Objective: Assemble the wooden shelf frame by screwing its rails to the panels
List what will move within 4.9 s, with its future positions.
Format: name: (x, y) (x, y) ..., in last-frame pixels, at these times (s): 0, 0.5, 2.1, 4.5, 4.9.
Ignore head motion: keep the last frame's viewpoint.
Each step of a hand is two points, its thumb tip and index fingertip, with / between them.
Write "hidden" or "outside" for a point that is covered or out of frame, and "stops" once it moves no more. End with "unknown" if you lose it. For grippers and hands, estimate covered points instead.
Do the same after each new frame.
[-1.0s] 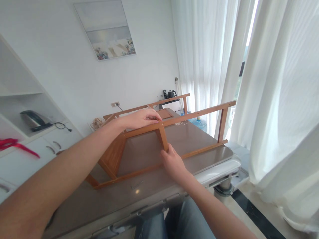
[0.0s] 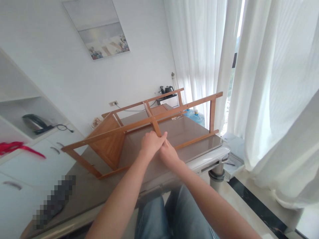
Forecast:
wooden shelf frame: (156, 126) (154, 126) (147, 108) (129, 107) (134, 105)
wooden shelf panel: (149, 112) (149, 112) (139, 98) hidden (136, 113)
left hand: (165, 133)/(157, 139) (159, 133)/(157, 135) (152, 110)/(151, 114) unknown
right hand: (162, 148)/(154, 139) (167, 155)/(165, 156) (161, 130)/(154, 124) (145, 136)/(136, 130) (142, 135)/(136, 128)

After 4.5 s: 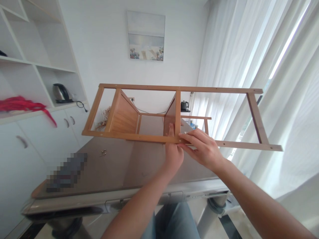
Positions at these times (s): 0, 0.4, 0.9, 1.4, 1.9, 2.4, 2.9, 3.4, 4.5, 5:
wooden shelf panel: hidden (172, 120) (173, 116) (184, 116) (182, 114) (183, 117) stops
small metal screw: hidden hidden hidden hidden hidden hidden hidden hidden (194, 145) (178, 146)
right hand: (183, 143)/(178, 135) (183, 142)/(180, 135) (181, 144)/(179, 138) (179, 147)/(176, 141) (185, 149)/(178, 139) (194, 150)/(188, 142) (189, 151)/(184, 143) (189, 151)/(185, 142) (190, 149)/(185, 141) (185, 148)/(180, 146)

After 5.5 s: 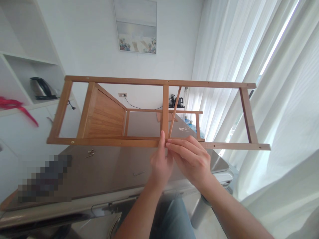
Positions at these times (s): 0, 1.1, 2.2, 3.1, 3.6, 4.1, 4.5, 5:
wooden shelf frame: (165, 112) (166, 112) (166, 113) (168, 118) (167, 118) (168, 120) (168, 121) (169, 118)
left hand: (170, 145)/(162, 133) (170, 146)/(163, 135) (170, 147)/(163, 137) (173, 158)/(169, 145) (172, 160)/(172, 145) (169, 155)/(173, 145) (171, 156)/(173, 145) (172, 154)/(171, 142)
right hand: (172, 149)/(166, 147) (173, 150)/(168, 147) (175, 149)/(167, 146) (173, 158)/(167, 155) (175, 155)/(169, 155) (177, 156)/(173, 159) (177, 160)/(169, 151) (175, 155)/(172, 151)

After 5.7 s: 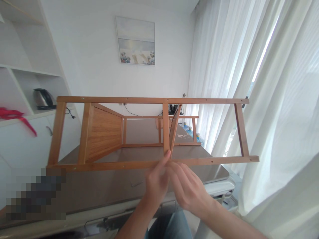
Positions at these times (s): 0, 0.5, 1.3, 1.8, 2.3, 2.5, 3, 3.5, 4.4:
wooden shelf frame: (166, 129) (168, 130) (169, 144) (177, 152) (165, 142) (164, 147) (165, 144) (165, 147) (159, 151)
wooden shelf panel: (174, 128) (176, 128) (182, 138) (184, 142) (177, 138) (175, 142) (173, 141) (162, 137) (157, 139)
left hand: (169, 167)/(169, 154) (171, 166)/(170, 154) (171, 179)/(172, 169) (176, 187)/(178, 176) (163, 162)/(164, 165) (162, 164)/(160, 167) (166, 168)/(160, 167) (166, 168)/(161, 167) (147, 146)/(148, 148)
right hand: (174, 176)/(165, 170) (176, 170)/(170, 169) (200, 155)/(193, 158) (185, 149)/(191, 161) (179, 146)/(183, 156) (176, 148)/(179, 157) (175, 145)/(179, 153) (167, 147)/(167, 153) (159, 152)/(162, 147)

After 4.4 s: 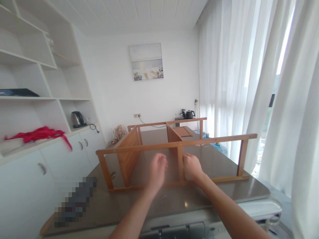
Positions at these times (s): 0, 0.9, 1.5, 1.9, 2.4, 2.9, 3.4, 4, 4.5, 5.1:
wooden shelf panel: (175, 149) (174, 155) (173, 156) (174, 155) (174, 156) (175, 156) (175, 155) (172, 157) (171, 158) (173, 156)
small metal screw: hidden hidden hidden hidden (186, 154) (181, 146) stops
left hand: (166, 158)/(167, 160) (176, 133)/(173, 142) stops
right hand: (179, 163)/(180, 158) (185, 158)/(180, 156) (184, 157)/(182, 157) (187, 156)/(184, 157) (189, 158)/(189, 157) (183, 149)/(182, 150) (180, 146)/(181, 147) stops

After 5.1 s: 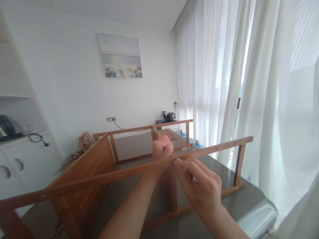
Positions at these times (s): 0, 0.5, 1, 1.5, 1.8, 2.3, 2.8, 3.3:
metal hex key: outside outside outside hidden hidden hidden (190, 174) (182, 167)
right hand: (180, 164)/(178, 168) (180, 166)/(178, 162) (171, 228)/(165, 224) outside outside (198, 200)/(195, 202) (199, 178)/(196, 171) (194, 173)/(189, 170)

